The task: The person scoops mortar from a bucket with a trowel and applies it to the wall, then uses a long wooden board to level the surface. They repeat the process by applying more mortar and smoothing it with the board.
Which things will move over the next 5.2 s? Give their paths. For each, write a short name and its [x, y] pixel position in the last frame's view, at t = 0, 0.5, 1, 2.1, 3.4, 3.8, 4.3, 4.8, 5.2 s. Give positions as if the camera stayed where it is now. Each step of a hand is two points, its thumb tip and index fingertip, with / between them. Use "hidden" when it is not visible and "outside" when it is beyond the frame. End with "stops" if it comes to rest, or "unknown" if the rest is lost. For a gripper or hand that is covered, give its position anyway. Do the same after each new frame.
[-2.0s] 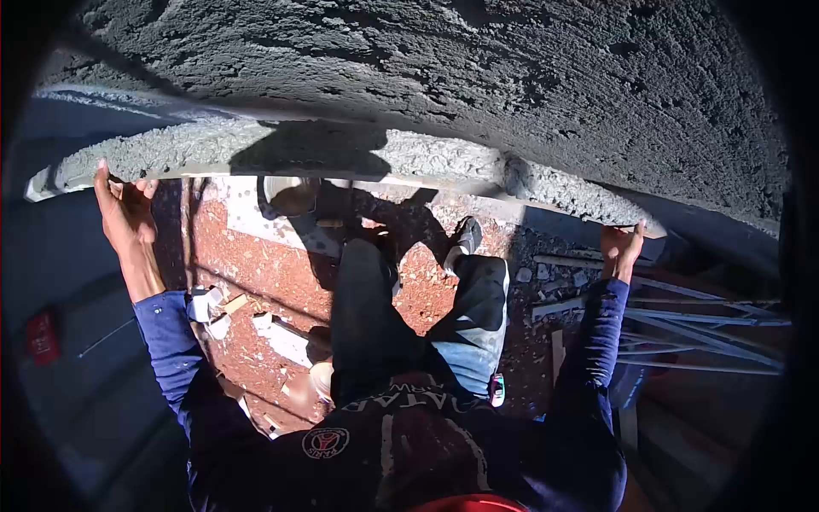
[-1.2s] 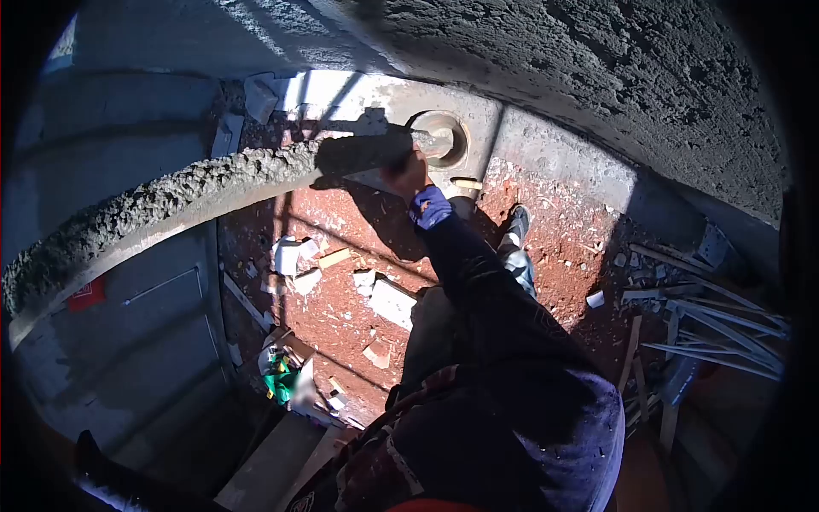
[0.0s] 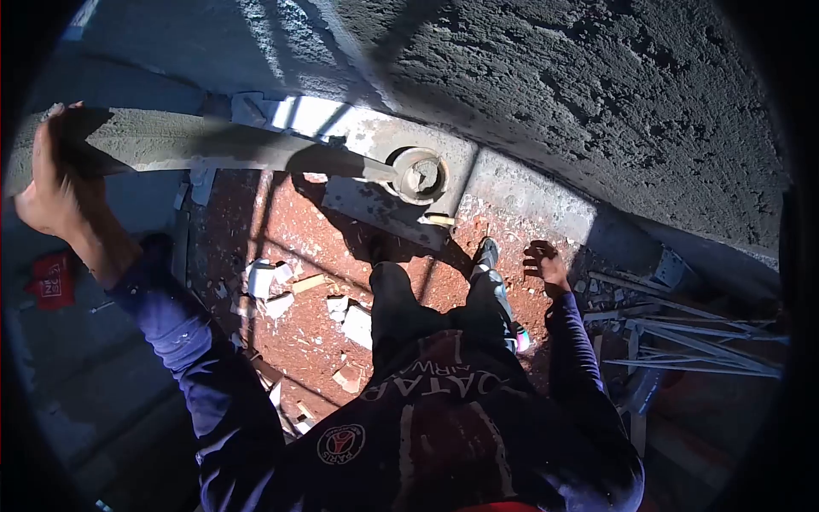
long wooden leveling board: [96, 138] [134, 78] [175, 34] [270, 136] stops
cement-coated mortar bucket: [418, 175] [418, 175] [418, 175] [420, 171] [419, 323] [404, 281] [382, 194] [388, 188] [382, 183]
wooden-handled trowel: [426, 219] [426, 219] [426, 219] [426, 219] [426, 219] [426, 219] [422, 218] [412, 217] [392, 202]
left hand: [59, 119]/[59, 110] [134, 65]/[119, 70] [182, 44]/[170, 43] [400, 174]/[402, 175] [399, 304]/[406, 299] [378, 269]/[385, 262] [352, 191]/[353, 187] [385, 182]/[386, 180] [380, 175]/[382, 172]
right hand: [539, 250]/[533, 244] [469, 316]/[469, 314] [472, 322]/[473, 317] [398, 353]/[398, 354] [412, 363]/[418, 363] [416, 365]/[421, 369] [439, 223]/[444, 221] [419, 243]/[423, 235] [390, 218]/[394, 210]

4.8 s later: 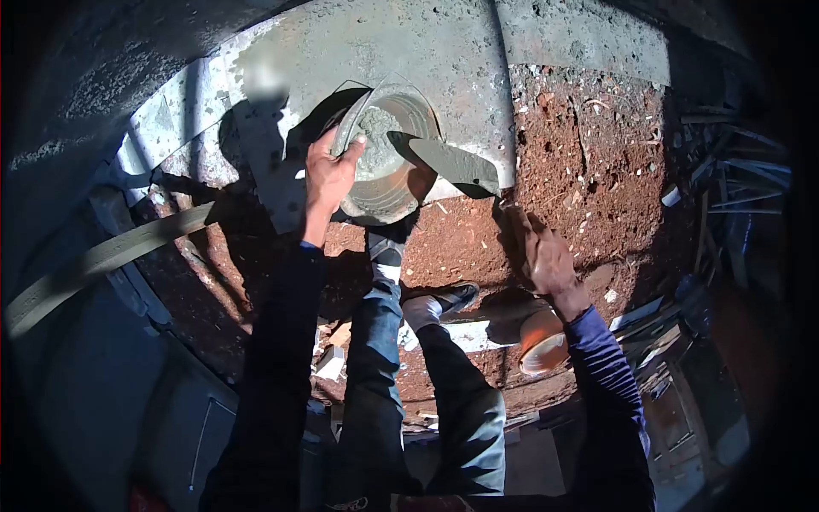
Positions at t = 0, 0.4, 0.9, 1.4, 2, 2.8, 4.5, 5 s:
cement-coated mortar bucket: [386, 154] [358, 151] [351, 155] [344, 153] [286, 417] hidden hidden hidden
wooden-handled trowel: [471, 175] [403, 163] [366, 167] [376, 193] [467, 203] hidden hidden hidden
left hand: [362, 139]/[358, 130] [340, 131]/[339, 121] [324, 141]/[324, 133] [329, 144]/[328, 131] [269, 298]/[253, 243] unknown
right hand: [523, 229]/[518, 203] [423, 201]/[419, 179] [385, 172]/[378, 182] [410, 223]/[421, 223] [589, 384]/[603, 344] unknown

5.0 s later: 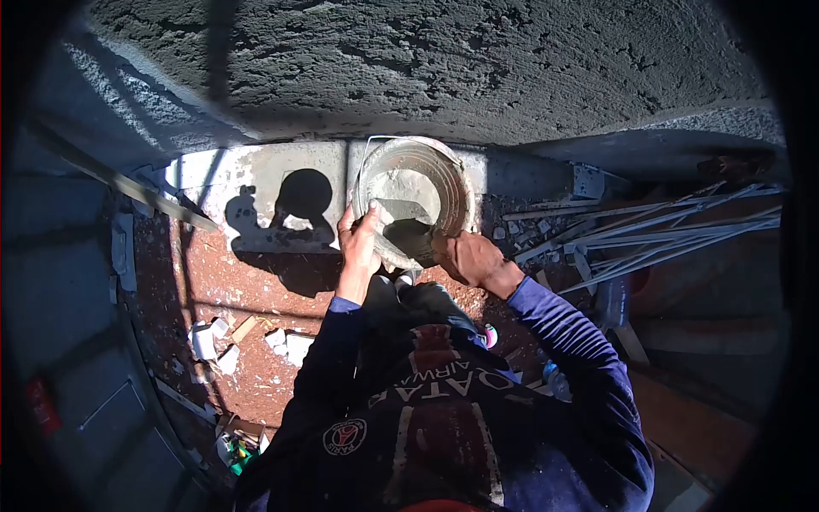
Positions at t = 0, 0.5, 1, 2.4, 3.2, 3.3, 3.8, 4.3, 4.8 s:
cement-coated mortar bucket: [412, 201] [417, 207] [462, 210] [526, 236] [558, 208] [550, 214] [538, 238] [542, 230] [547, 228]
wooden-handled trowel: [416, 236] [445, 192] [465, 232] [594, 152] [562, 225] [563, 216] [577, 149] [545, 144] [559, 139]
left hand: [374, 205]/[371, 195] [387, 203]/[384, 188] [432, 211]/[427, 199] [514, 245]/[504, 242] [544, 217]/[535, 210] [537, 223]/[526, 218] [530, 247]/[519, 247] [535, 242]/[526, 240] [540, 240]/[533, 237]
right hand: [445, 246]/[450, 238] [479, 218]/[479, 201] [490, 256]/[481, 237] [620, 162]/[615, 156] [590, 236]/[584, 228] [591, 229]/[586, 225] [600, 160]/[594, 157] [562, 159]/[561, 153] [576, 153]/[574, 147]

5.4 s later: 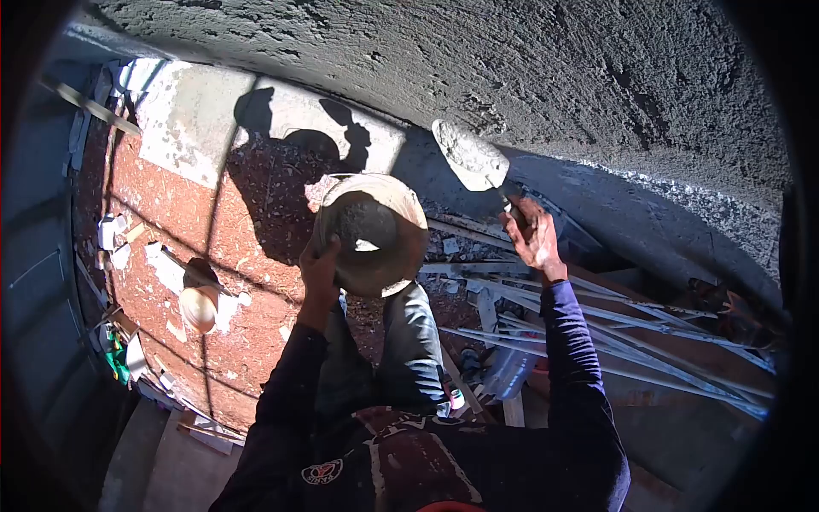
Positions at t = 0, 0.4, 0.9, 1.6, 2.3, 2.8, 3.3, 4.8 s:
cement-coated mortar bucket: [370, 236] [339, 248] [209, 273] [202, 267] [180, 229] [163, 223] [195, 263] [161, 253]
wooden-handled trowel: [479, 164] [411, 222] [252, 265] [276, 45] [252, 178] [190, 222] [259, 28] [229, 110]
left hand: [335, 239]/[335, 231] [324, 241]/[323, 222] [177, 276]/[179, 255] [178, 299]/[186, 292] [163, 206]/[156, 183] [138, 245]/[142, 236] [170, 288]/[187, 280] [140, 278]/[147, 273]
right hand: [506, 219]/[510, 205] [441, 266]/[449, 249] [290, 307]/[304, 281] [311, 60]/[329, 74] [276, 193]/[276, 172] [220, 235]/[225, 219] [285, 31]/[296, 44] [245, 109]/[259, 116]

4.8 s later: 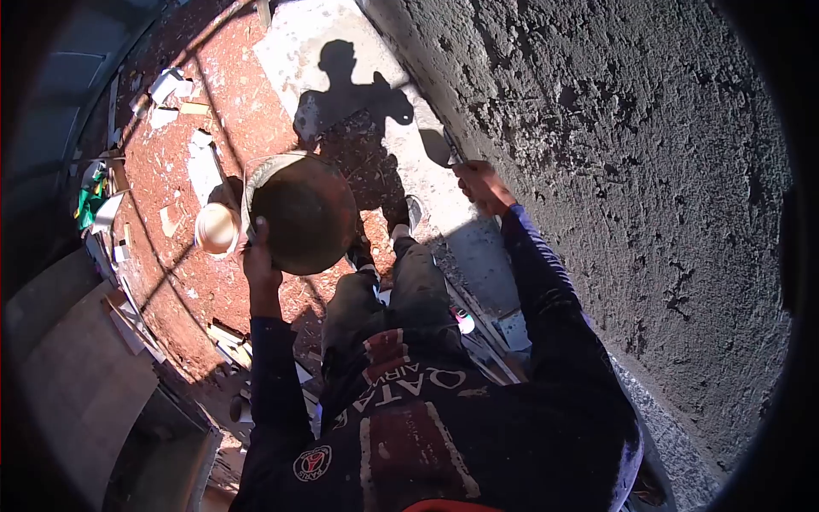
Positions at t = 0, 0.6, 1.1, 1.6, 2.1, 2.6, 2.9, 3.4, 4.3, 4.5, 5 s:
cement-coated mortar bucket: [299, 212] [332, 192] [313, 170] [272, 182] [319, 164] [306, 172] [283, 159] [299, 223] [303, 178] [277, 161] [260, 211]
wooden-handled trowel: [442, 152] [404, 172] [325, 177] [462, 91] [402, 136] [322, 187] [305, 166] [483, 145] [315, 188] [302, 157] [450, 103]
left hand: [263, 219]/[262, 212] [330, 171]/[324, 143] [281, 162]/[281, 149] [239, 186]/[242, 183] [293, 155]/[286, 142] [275, 156]/[272, 134] [240, 168]/[243, 160] [268, 223]/[267, 228] [268, 175]/[268, 154] [240, 160]/[242, 148] [233, 221]/[233, 221]
right hand: [458, 170]/[460, 182] [426, 199]/[427, 189] [349, 218]/[361, 212] [498, 117]/[483, 123] [458, 172]/[473, 158] [339, 224]/[352, 215] [332, 202]/[340, 188] [500, 178]/[501, 182] [337, 230]/[351, 223] [326, 201]/[341, 200] [464, 122]/[459, 128]

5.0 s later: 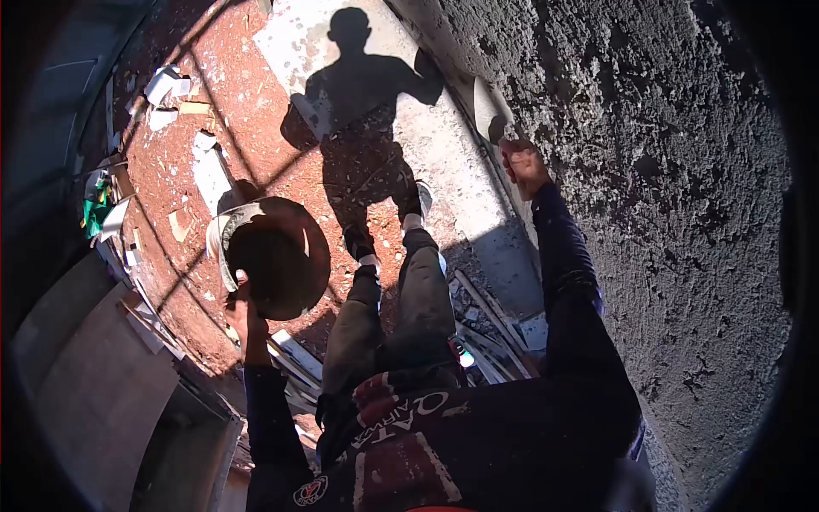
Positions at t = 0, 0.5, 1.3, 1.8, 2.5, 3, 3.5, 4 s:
cement-coated mortar bucket: [274, 259] [324, 257] [278, 216] [293, 223] [204, 213] [189, 144] [242, 149] [199, 143]
wooden-handled trowel: [493, 122] [410, 214] [357, 210] [426, 147] [255, 227] [265, 139] [406, 75] [298, 127]
left hand: [244, 277]/[245, 270] [311, 251]/[300, 218] [236, 231]/[239, 222] [249, 231]/[251, 218] [183, 202]/[176, 166] [152, 158]/[159, 152] [193, 153]/[203, 153] [203, 120]/[197, 87]
right hand: [508, 148]/[502, 153] [442, 248]/[434, 238] [389, 238]/[392, 241] [469, 189]/[482, 185] [265, 265]/[282, 250] [286, 163]/[303, 170] [456, 104]/[457, 105] [296, 166]/[307, 151]

